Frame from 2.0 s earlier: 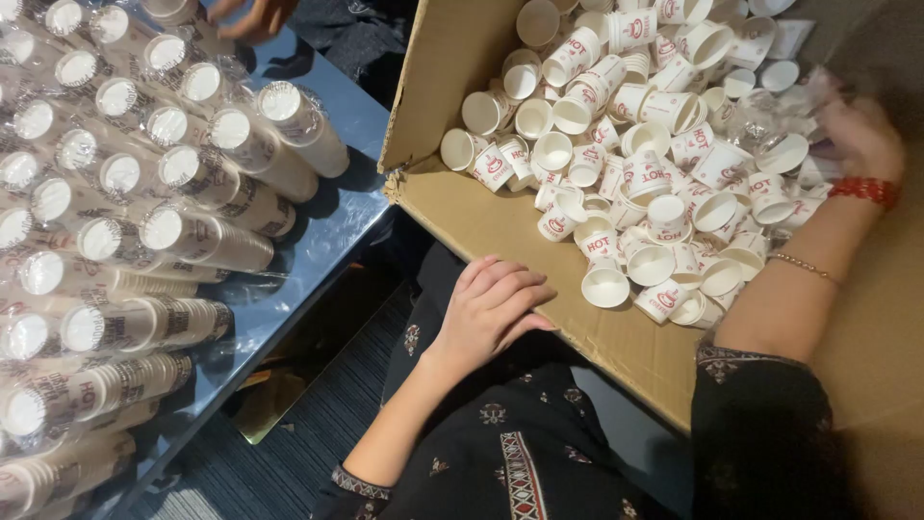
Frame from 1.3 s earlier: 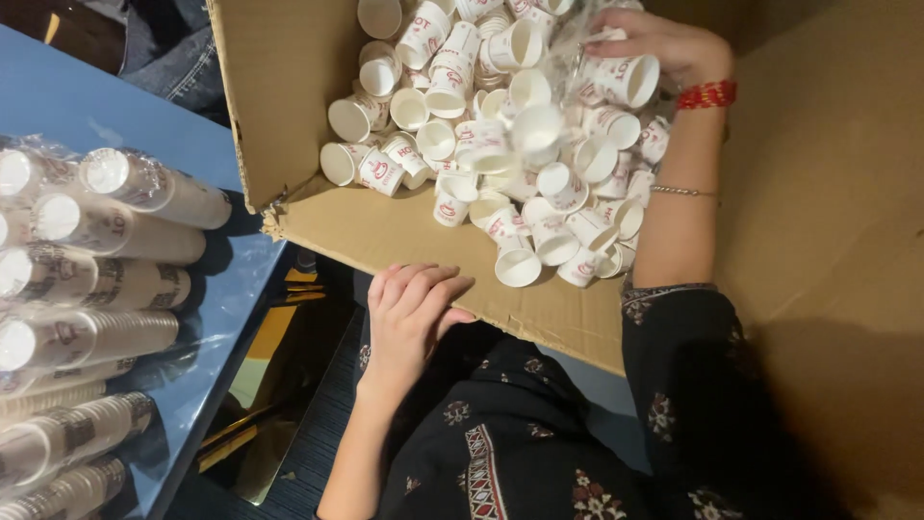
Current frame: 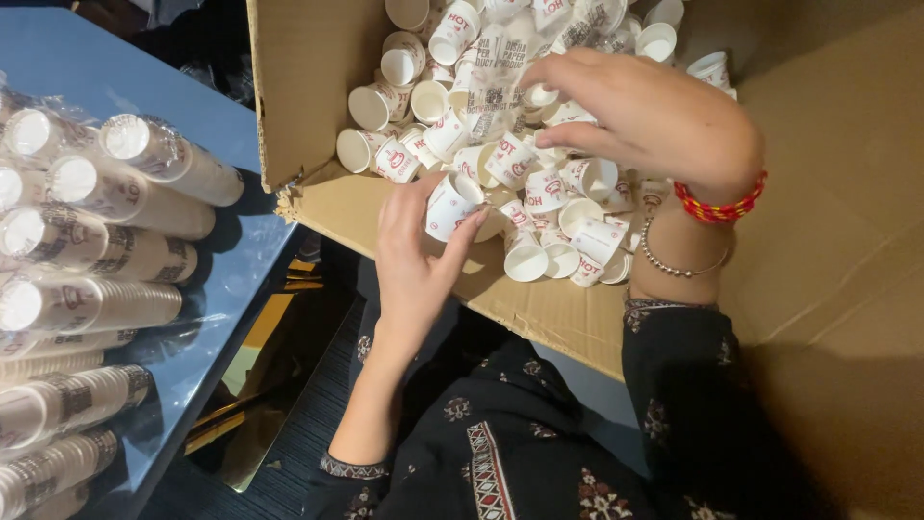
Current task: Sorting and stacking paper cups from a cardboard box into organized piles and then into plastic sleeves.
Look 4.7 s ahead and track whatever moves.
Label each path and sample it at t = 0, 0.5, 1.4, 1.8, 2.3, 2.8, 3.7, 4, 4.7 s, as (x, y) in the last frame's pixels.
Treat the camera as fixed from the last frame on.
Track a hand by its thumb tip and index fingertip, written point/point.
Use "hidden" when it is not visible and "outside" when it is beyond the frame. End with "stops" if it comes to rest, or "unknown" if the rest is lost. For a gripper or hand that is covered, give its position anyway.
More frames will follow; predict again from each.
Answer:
stack of white paper cups: (453, 207) (418, 191) (476, 214) (470, 211) (474, 211) (474, 207) (472, 203) (465, 198) (459, 192)
white paper cup with red print: hidden hidden hidden hidden hidden hidden outside (544, 38) (456, 168)
left hand: (480, 215)/(448, 183) (442, 199)/(409, 165) (498, 219)/(458, 183) (491, 221)/(449, 184) (487, 222)/(422, 149) (488, 220)/(456, 182) (485, 223)/(463, 176) (483, 218)/(427, 144) (485, 216)/(421, 140)
right hand: (541, 142)/(530, 75) (516, 136)/(504, 110) (498, 168)/(477, 133) (493, 151)/(499, 138) (501, 156)/(499, 137) (555, 101)/(555, 75) outside (586, 20)/(579, 2) (461, 184)/(450, 160)

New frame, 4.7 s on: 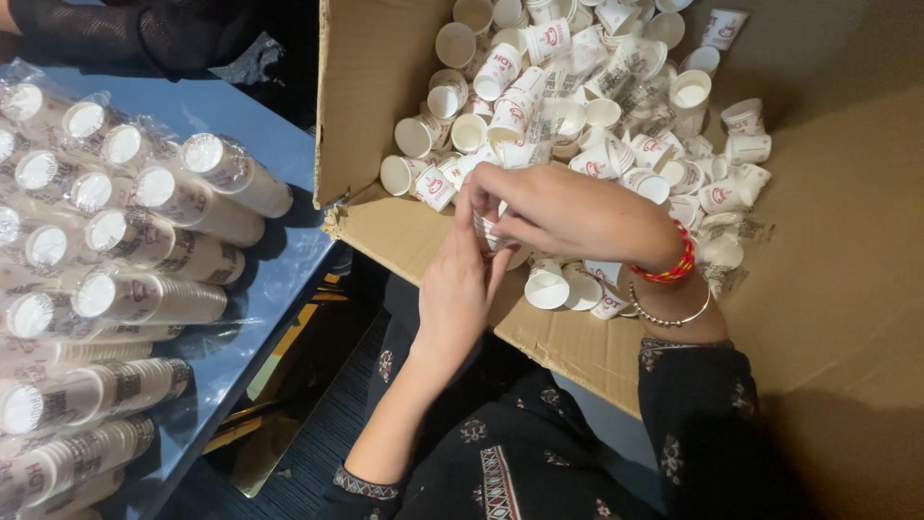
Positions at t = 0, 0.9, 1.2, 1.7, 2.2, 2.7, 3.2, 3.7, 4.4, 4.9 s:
stack of white paper cups: (491, 230) (506, 237) (506, 232) (507, 234) (502, 236) (512, 240) (513, 237) (512, 242) (500, 251) (433, 297)
white paper cup with red print: hidden hidden hidden (568, 171) (503, 218) hidden hidden hidden hidden hidden
white paper cup with red print: hidden hidden hidden hidden hidden hidden hidden (617, 142) (643, 115) hidden
left hand: (512, 252)/(459, 180) (519, 260)/(466, 183) (517, 255)/(488, 196) (515, 260)/(493, 197) (517, 257)/(478, 196) (519, 269)/(500, 203) (520, 264)/(498, 200) (517, 271)/(497, 205) (513, 274)/(483, 217) (488, 294)/(405, 278)
right hand: (494, 223)/(486, 201) (538, 190)/(539, 169) (520, 214)/(516, 200) (577, 170)/(574, 151) (506, 233)/(506, 215) (560, 229)/(558, 188) (545, 253)/(539, 211) (616, 156)/(617, 113) (629, 123)/(645, 82) (515, 293)/(505, 246)

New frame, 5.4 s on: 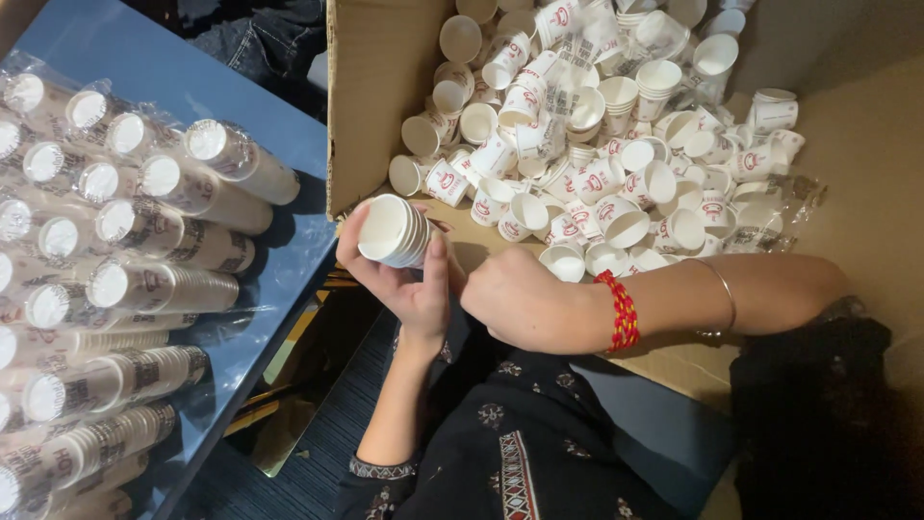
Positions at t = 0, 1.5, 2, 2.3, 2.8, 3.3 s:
stack of white paper cups: (397, 234) (408, 173) (483, 184) (412, 216) (411, 195) (479, 202)
white paper cup with red print: hidden (582, 81) outside outside hidden hidden
left hand: (439, 241)/(358, 212) (441, 186)/(383, 141) (491, 211)/(475, 147) (459, 229)/(400, 185) (447, 207)/(380, 172) (483, 230)/(472, 162)
right hand: (498, 314)/(503, 305) (590, 56)/(599, 52) outside outside outside (622, 18)/(623, 11)

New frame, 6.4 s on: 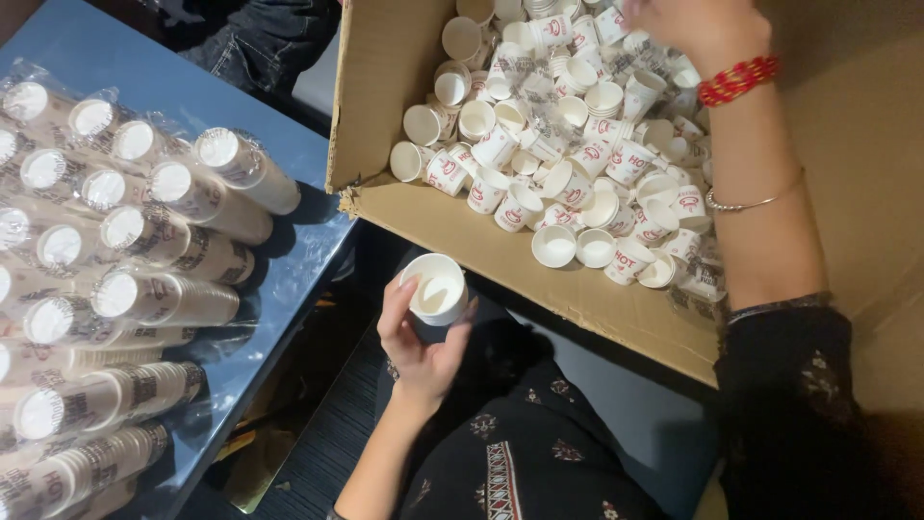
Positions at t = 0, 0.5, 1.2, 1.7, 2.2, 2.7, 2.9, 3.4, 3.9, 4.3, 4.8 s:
stack of white paper cups: (435, 289) (493, 232) (490, 221) (494, 223) (484, 227) (505, 214) stops
white paper cup with red print: hidden outside (495, 196) hidden hidden hidden hidden hidden hidden hidden hidden
white paper cup with red print: hidden hidden hidden (494, 156) (485, 174) (509, 185) hidden hidden hidden hidden hidden
white paper cup with red print: hidden hidden hidden hidden hidden (509, 84) (509, 84) (509, 84) (516, 45) (506, 73) (516, 86)
left hand: (474, 309)/(409, 295) (511, 259)/(466, 218) (522, 241)/(452, 189) (521, 236)/(465, 189) (521, 238)/(425, 194) (523, 238)/(483, 183) (521, 238)/(477, 184) (523, 237)/(476, 182) (520, 234)/(473, 181) (518, 233)/(475, 180) (519, 232)/(481, 177)

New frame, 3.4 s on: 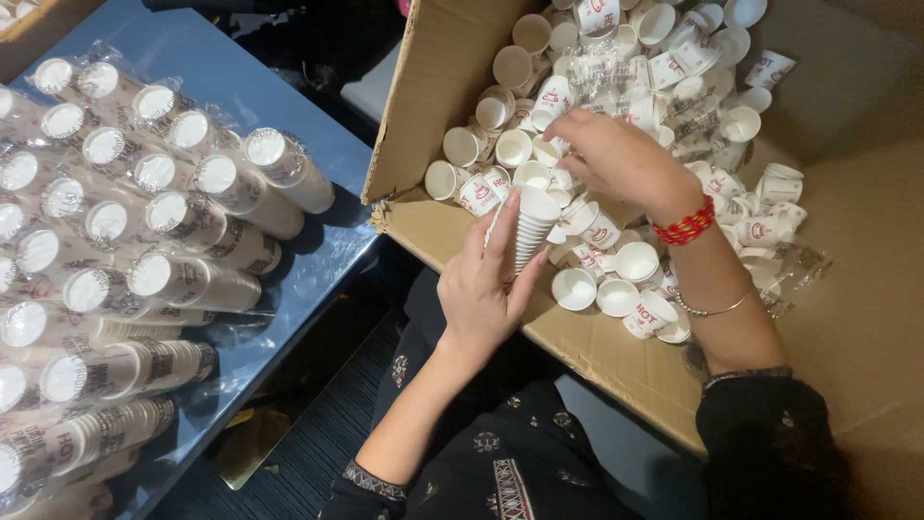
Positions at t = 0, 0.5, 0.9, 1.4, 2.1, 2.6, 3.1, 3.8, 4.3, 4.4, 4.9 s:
stack of white paper cups: (531, 228) (528, 227) (530, 228) (532, 235) (528, 223) (450, 254) (320, 341) (227, 340) (265, 306) (273, 296) (292, 313)
white paper cup with red print: (552, 103) (560, 70) (547, 95) (555, 109) (536, 182) hidden hidden hidden hidden hidden hidden
white paper cup with red print: hidden hidden hidden hidden hidden hidden (424, 247) (424, 247) (464, 209) (464, 201) (232, 320)
left hand: (548, 254)/(511, 196) (546, 251)/(508, 194) (543, 250)/(510, 193) (545, 249)/(516, 191) (550, 249)/(491, 189) (469, 307)/(414, 254) (317, 352)/(302, 294) (267, 320)/(215, 332) (302, 293)/(243, 300) (309, 287)/(252, 288) (321, 297)/(269, 282)
right hand: (566, 160)/(557, 134) (545, 108)/(555, 66) (549, 118)/(548, 69) (555, 151)/(568, 81) (545, 190)/(569, 205) (512, 197)/(487, 189) (413, 342)/(394, 314) (486, 239)/(461, 185) (463, 233)/(457, 189) (467, 217)/(466, 172) (257, 324)/(198, 313)

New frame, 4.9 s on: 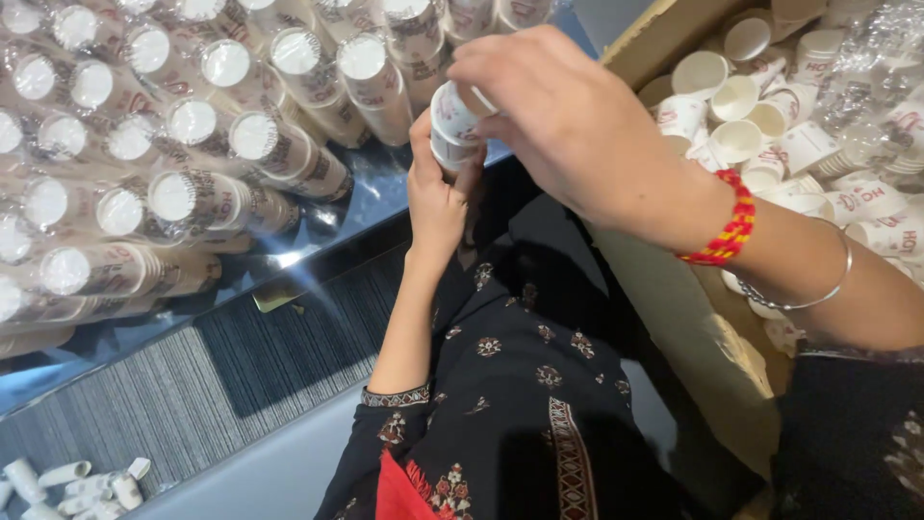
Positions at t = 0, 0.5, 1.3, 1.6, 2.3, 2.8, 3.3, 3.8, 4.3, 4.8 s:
stack of white paper cups: (455, 150) (434, 149) (415, 147) (419, 150) (415, 154) (415, 146) stops
clear printed plastic sleeve: (873, 87) (873, 87) (873, 87) (873, 87) (873, 87) (902, 61) (867, 0) (451, 301) (484, 327) (488, 182)
white paper cup with red print: (461, 111) (435, 135) hidden hidden hidden hidden hidden hidden hidden hidden
white paper cup with red print: hidden hidden (686, 134) (741, 67) (400, 145) hidden hidden hidden hidden hidden
left hand: (481, 150)/(439, 109) (463, 160)/(421, 114) (444, 164)/(407, 128) (447, 164)/(408, 126) (447, 171)/(403, 131) (457, 298)/(410, 268) (502, 294)/(478, 271) (265, 239)/(239, 233) (367, 270)/(366, 271) (348, 187)/(345, 188)
right hand: (492, 127)/(467, 75) (454, 159)/(429, 103) (691, 161)/(671, 124) (722, 96)/(755, 33) (526, 144)/(522, 55) outside outside (181, 248)/(233, 211) (396, 277)/(362, 264) (433, 194)/(440, 141)

